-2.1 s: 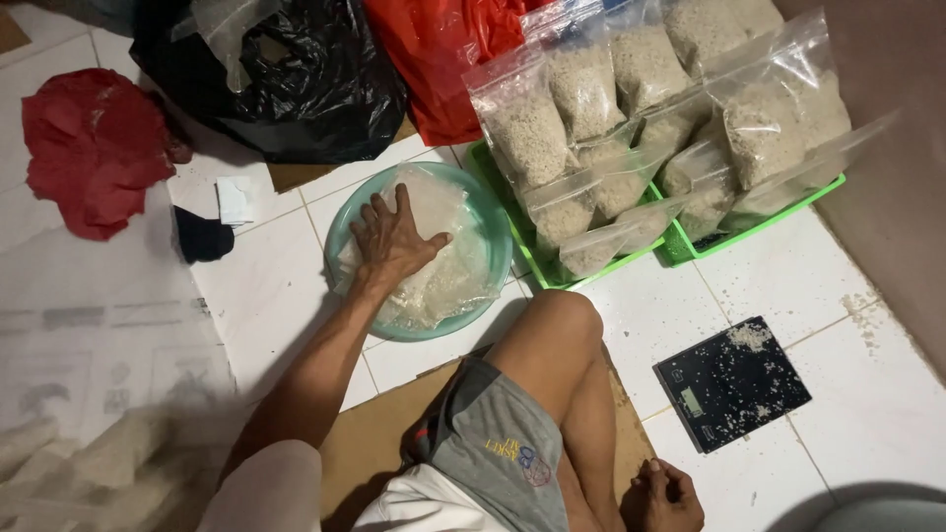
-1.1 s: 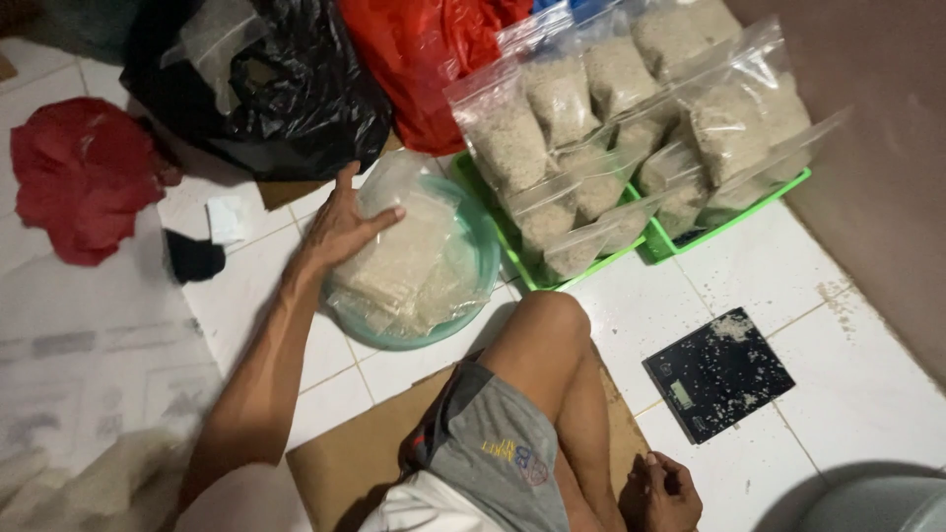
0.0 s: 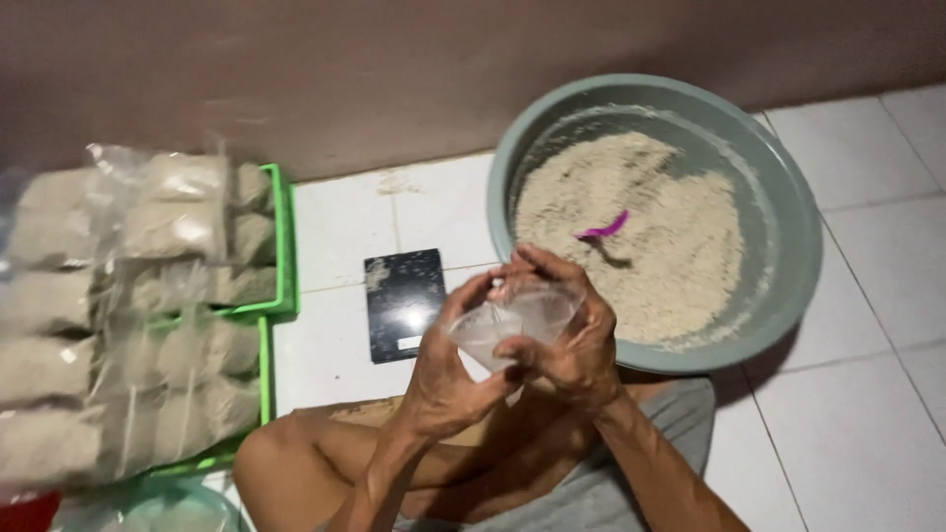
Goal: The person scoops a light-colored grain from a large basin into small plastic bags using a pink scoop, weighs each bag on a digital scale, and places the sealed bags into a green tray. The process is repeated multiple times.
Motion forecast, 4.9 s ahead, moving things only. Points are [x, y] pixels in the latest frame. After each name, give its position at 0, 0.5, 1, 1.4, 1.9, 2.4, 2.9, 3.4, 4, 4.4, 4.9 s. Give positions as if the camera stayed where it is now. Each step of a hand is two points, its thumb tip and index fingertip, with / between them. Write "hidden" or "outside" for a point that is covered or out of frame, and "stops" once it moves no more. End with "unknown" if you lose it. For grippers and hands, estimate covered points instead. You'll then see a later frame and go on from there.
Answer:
clear plastic zip bag: [513, 325] [529, 160] [553, 199] [565, 205] [567, 203] [567, 202] [585, 208] [590, 216] [577, 221] [582, 225] [575, 205]
pink plastic scoop: [602, 229] [611, 217] [597, 234] [676, 211] [658, 175] [619, 220] [657, 196] [640, 184] [581, 209] [613, 201] [687, 210]
left hand: [528, 362]/[491, 270] [576, 195]/[504, 139] [587, 232]/[530, 173] [596, 239]/[546, 171] [598, 235]/[550, 170] [596, 234]/[550, 171] [601, 245]/[560, 174] [600, 245]/[562, 182] [593, 249]/[554, 182] [590, 252]/[555, 192] [602, 239]/[545, 179]
right hand: [499, 353]/[529, 246] [578, 259]/[575, 250] [638, 257]/[631, 246] [714, 222]/[714, 227] [688, 186]/[687, 191] [629, 223]/[624, 231] [697, 201]/[693, 202] [683, 178]/[699, 194] [628, 213]/[618, 209] [660, 197]/[666, 202] [727, 210]/[726, 216]

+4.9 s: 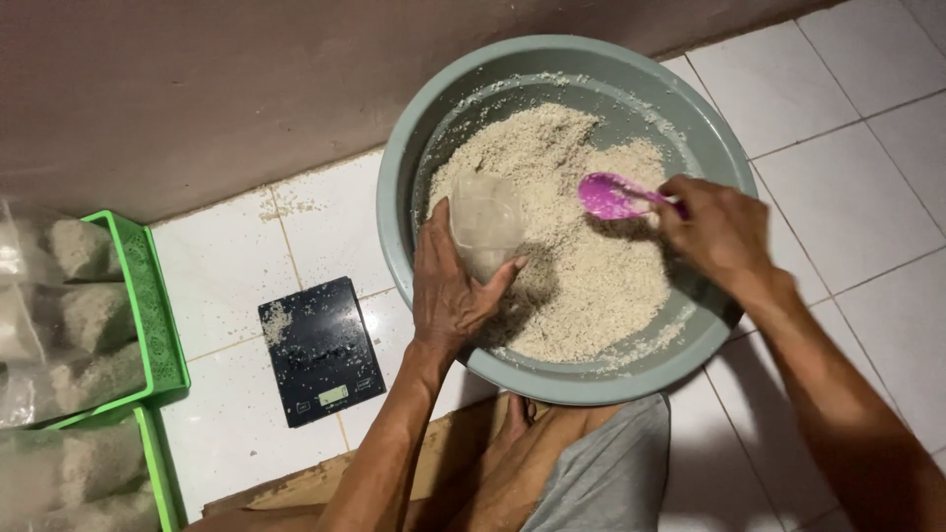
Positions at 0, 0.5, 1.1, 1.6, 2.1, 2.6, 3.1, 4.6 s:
pink plastic scoop: [621, 197] [543, 233] [588, 207] [536, 187] [525, 204] [577, 240] [557, 299] [504, 204]
right hand: [664, 201]/[664, 206] [564, 253]/[567, 257] [628, 220]/[623, 221] [578, 191]/[583, 193] [560, 209]/[589, 213] [614, 262]/[616, 259] [581, 307]/[583, 316] [560, 218]/[560, 210]

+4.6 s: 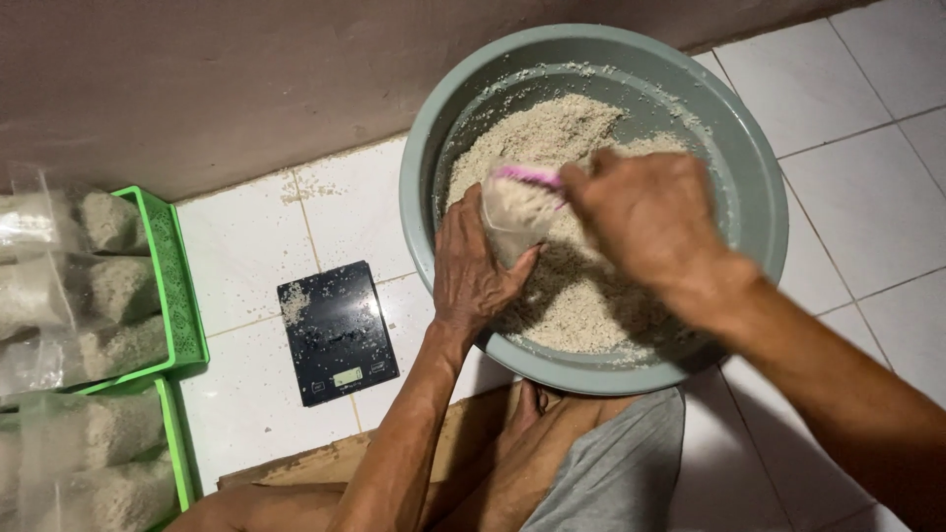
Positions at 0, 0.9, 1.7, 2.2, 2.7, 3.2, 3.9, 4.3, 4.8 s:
clear plastic zip bag: [514, 216] [518, 210] [520, 212] [519, 212] [516, 218] [516, 211] [519, 208] [513, 210] [531, 179]
pink plastic scoop: [535, 183] [575, 242] [588, 242] [591, 152] [540, 196] [612, 253] [569, 266] [587, 273] [587, 273]
left hand: [537, 251]/[480, 189] [542, 245]/[482, 184] [543, 248]/[482, 185] [540, 248]/[479, 189] [534, 250]/[479, 191] [539, 247]/[482, 193] [542, 246]/[487, 189] [540, 248]/[483, 183] [568, 273]/[480, 174]
right hand: [592, 199]/[592, 191] [605, 258]/[608, 260] [620, 256]/[610, 259] [642, 164]/[649, 166] [602, 206]/[618, 208] [655, 279]/[651, 264] [582, 252]/[581, 219] [530, 222]/[533, 220] [548, 174]/[568, 183]

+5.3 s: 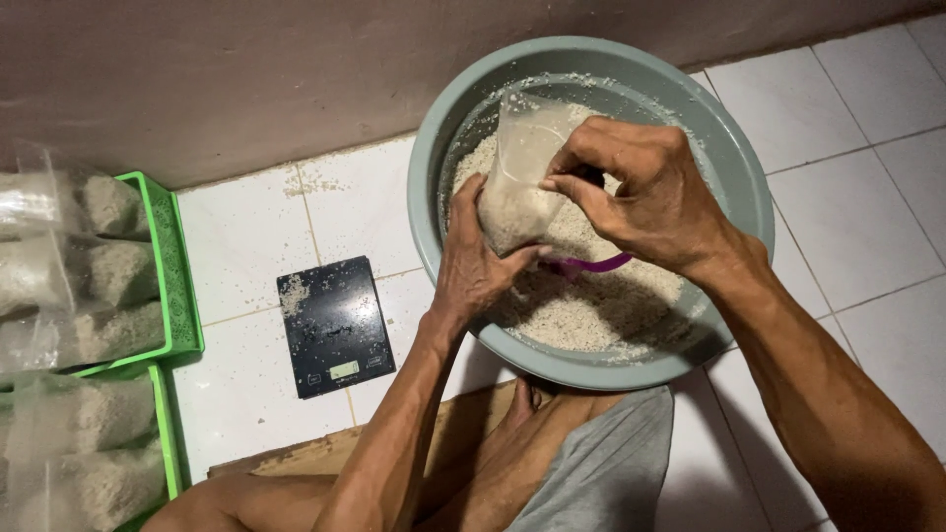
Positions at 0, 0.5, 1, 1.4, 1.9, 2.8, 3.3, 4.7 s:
clear plastic zip bag: [526, 177] [520, 182] [523, 188] [522, 185] [528, 188] [528, 200] [530, 189] [543, 190]
pink plastic scoop: [588, 265] [588, 265] [575, 274] [600, 260] [584, 268] [563, 172] [593, 229] [568, 254]
left hand: [545, 249]/[486, 181] [542, 245]/[489, 192] [542, 236]/[489, 183] [537, 233]/[490, 187] [532, 240]/[492, 193] [520, 249]/[489, 201] [539, 249]/[493, 198] [548, 263]/[521, 212]
right hand: [547, 180]/[562, 187] [569, 160]/[574, 145] [593, 290]/[589, 277] [621, 276]/[625, 282] [618, 279]/[610, 289] [621, 174]/[631, 173] [638, 239]/[633, 233] [607, 229]/[629, 240]

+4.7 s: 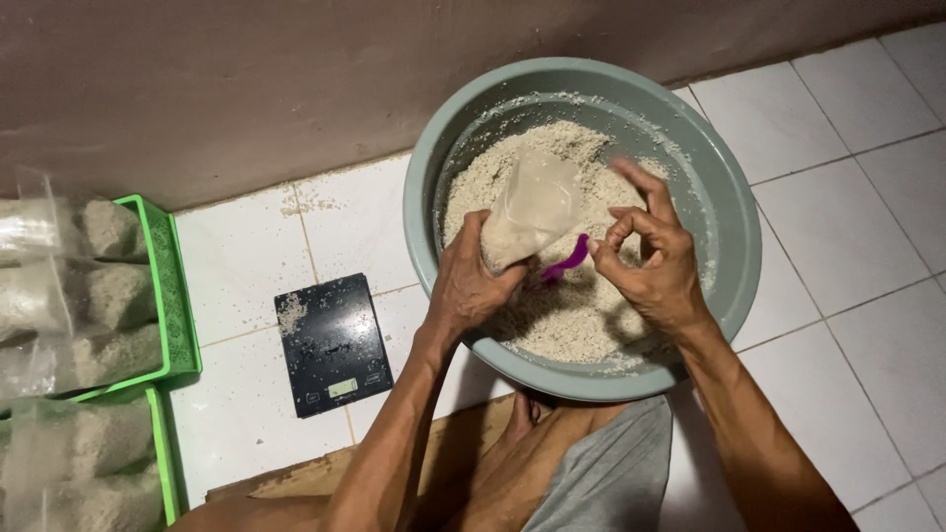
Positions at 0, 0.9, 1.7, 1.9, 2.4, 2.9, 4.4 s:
clear plastic zip bag: [531, 207] [538, 213] [519, 213] [505, 214] [403, 272] [263, 343] [286, 337]
left hand: [538, 277]/[510, 228] [519, 269]/[492, 223] [522, 266]/[482, 209] [548, 288]/[460, 215] [452, 329]/[364, 279] [230, 359]/[217, 343] [248, 348]/[238, 337]
right hand: [593, 244]/[614, 254] [555, 271]/[568, 267] [559, 235]/[556, 237] [534, 212]/[535, 221] [417, 274]/[412, 286] [292, 343]/[288, 345] [323, 335]/[300, 312]

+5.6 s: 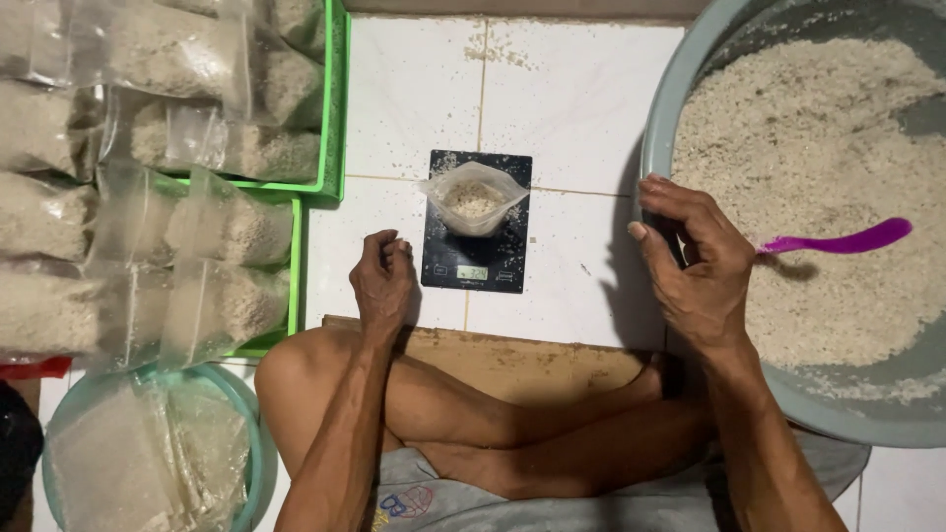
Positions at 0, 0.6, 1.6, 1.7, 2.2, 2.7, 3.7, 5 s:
pink plastic scoop: [828, 244] [828, 244] [823, 262] [861, 244] [803, 214] [804, 221] [536, 158] [609, 169]
right hand: [631, 225]/[643, 199] [658, 228]/[662, 204] [858, 283]/[861, 281] [900, 271]/[886, 267] [837, 230]/[809, 240] [829, 247]/[812, 250] [589, 183]/[585, 170] [645, 211]/[645, 199]

